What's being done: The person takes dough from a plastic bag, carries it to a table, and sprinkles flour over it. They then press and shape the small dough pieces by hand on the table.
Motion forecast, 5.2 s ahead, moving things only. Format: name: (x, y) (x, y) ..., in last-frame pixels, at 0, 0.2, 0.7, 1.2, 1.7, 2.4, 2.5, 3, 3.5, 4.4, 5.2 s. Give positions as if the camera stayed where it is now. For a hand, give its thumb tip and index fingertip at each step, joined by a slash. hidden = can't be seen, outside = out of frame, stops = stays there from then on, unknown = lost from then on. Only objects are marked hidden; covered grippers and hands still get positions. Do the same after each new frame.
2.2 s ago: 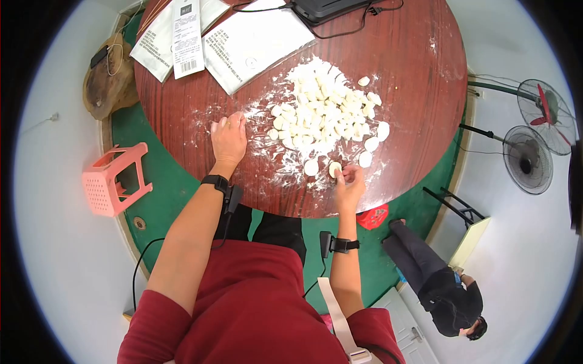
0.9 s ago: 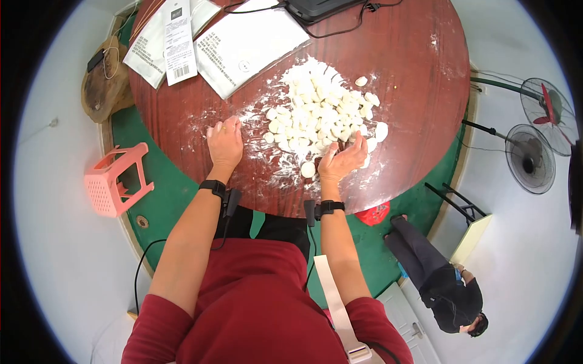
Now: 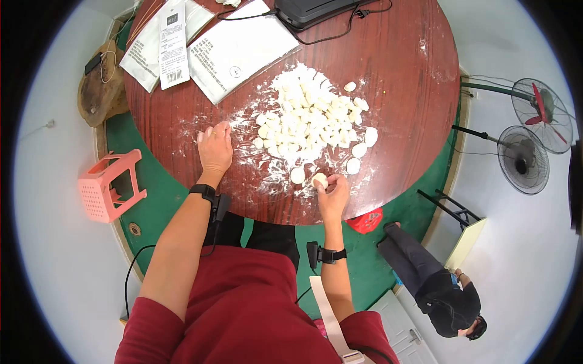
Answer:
small white dough piece: (320, 180) (314, 185) (373, 162) stops
small white dough piece: hidden hidden hidden (315, 157) (331, 178) (328, 178) (327, 178) hidden hidden (331, 188) hidden
right hand: (320, 181)/(330, 179) (318, 184)/(327, 181) (364, 164)/(373, 165) (310, 158)/(321, 161) (324, 180)/(335, 174) (325, 180)/(333, 173) (329, 178)/(339, 171) (341, 151)/(364, 145) (335, 147)/(361, 140) (374, 176)/(357, 170) (332, 157)/(354, 144)

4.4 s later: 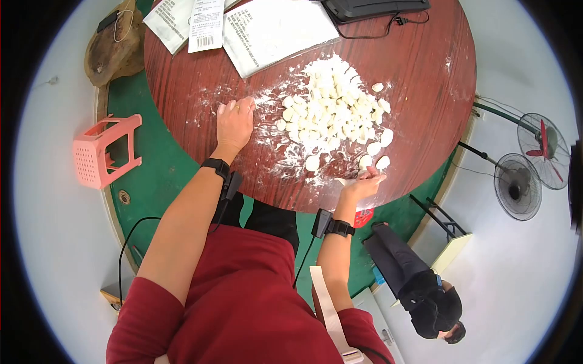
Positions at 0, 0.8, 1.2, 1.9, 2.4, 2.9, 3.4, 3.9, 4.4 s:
small white dough piece: (343, 181) hidden hidden (348, 176) (343, 172) (345, 175) (350, 167) (395, 150) (395, 150)
right hand: (385, 176)/(370, 167) (350, 152)/(373, 143) (348, 149)/(374, 142) (386, 176)/(363, 167) (388, 179)/(364, 164) (380, 169)/(360, 167) (349, 169)/(358, 166) (394, 153)/(399, 154) (332, 149)/(342, 146)

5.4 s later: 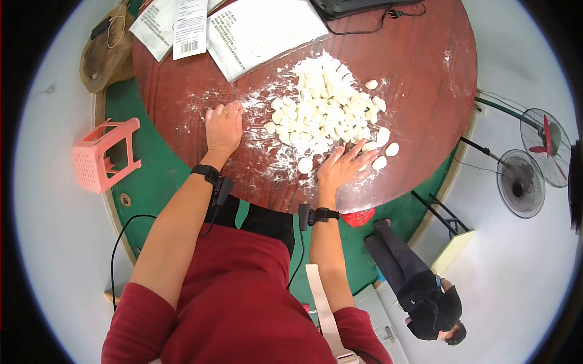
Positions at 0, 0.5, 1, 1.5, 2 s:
right hand: (340, 147)/(367, 141) (339, 143)/(370, 141) (367, 169)/(377, 160) (384, 178)/(353, 163) (387, 170)/(368, 162)

